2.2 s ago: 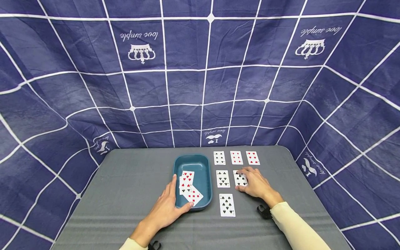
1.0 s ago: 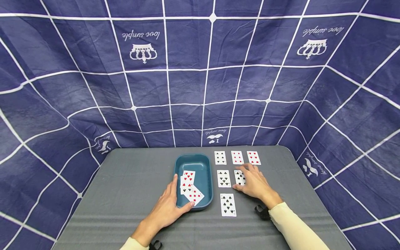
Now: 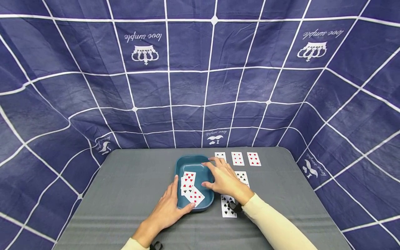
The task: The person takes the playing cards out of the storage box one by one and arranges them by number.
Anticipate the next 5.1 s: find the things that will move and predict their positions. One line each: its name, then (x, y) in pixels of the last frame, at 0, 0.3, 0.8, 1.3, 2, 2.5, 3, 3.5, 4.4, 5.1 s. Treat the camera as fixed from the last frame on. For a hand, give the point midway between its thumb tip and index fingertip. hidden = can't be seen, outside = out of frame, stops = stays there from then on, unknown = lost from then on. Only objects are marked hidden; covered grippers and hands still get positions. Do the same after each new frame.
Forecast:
seven of hearts card: (189, 181) (189, 181) (189, 181) (187, 180) (187, 181) (186, 181) (186, 180) (187, 179) (197, 178) (207, 178)
right hand: (199, 176) (191, 177) (181, 178) (179, 183) (181, 184) (181, 184) (181, 183) (182, 181) (190, 180) (203, 180)

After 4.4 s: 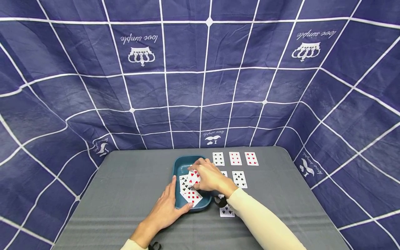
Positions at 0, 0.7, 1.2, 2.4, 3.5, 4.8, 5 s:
seven of hearts card: (194, 178) (205, 177) (214, 177) (239, 179) (256, 179) stops
right hand: (187, 180) (200, 180) (210, 180) (238, 183) (255, 185) stops

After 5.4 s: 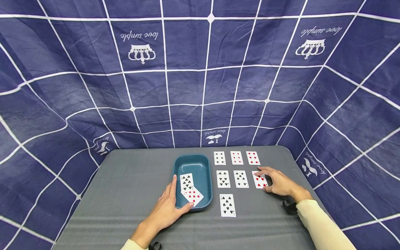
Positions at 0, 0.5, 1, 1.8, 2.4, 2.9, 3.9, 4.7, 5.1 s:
right hand: (258, 185) (255, 181) (244, 180) (226, 179) (202, 176) (187, 179) (180, 186) stops

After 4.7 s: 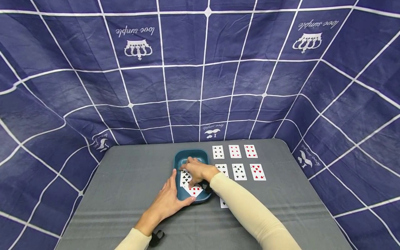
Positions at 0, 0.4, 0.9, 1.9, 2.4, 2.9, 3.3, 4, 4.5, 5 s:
eight of clubs card: (186, 178) (186, 178) (186, 178) (187, 179) (188, 180) (188, 180) (188, 177) (195, 173) (203, 174) (214, 176)
right hand: (181, 180) (181, 181) (182, 180) (182, 182) (182, 185) (183, 184) (182, 181) (187, 176) (196, 177) (208, 180)

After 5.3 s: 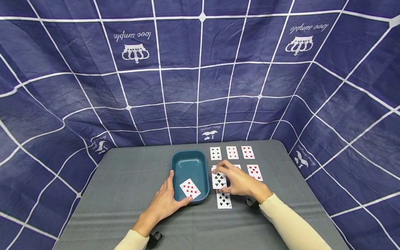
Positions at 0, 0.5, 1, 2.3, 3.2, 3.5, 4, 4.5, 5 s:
eight of clubs card: (219, 178) (232, 186) (239, 193) (242, 197) (241, 200) stops
right hand: (214, 183) (227, 192) (236, 201) (241, 204) (209, 185) (196, 184) (183, 191) stops

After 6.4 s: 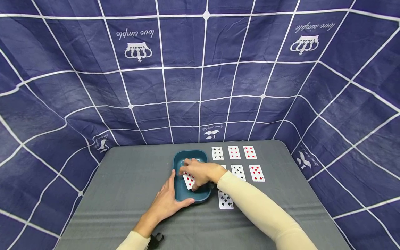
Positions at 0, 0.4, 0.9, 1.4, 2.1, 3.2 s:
eight of diamonds card: (189, 180) (196, 175) (207, 176) (215, 177) (229, 182) (254, 190)
right hand: (182, 186) (188, 179) (200, 181) (211, 183) (226, 189) (252, 199)

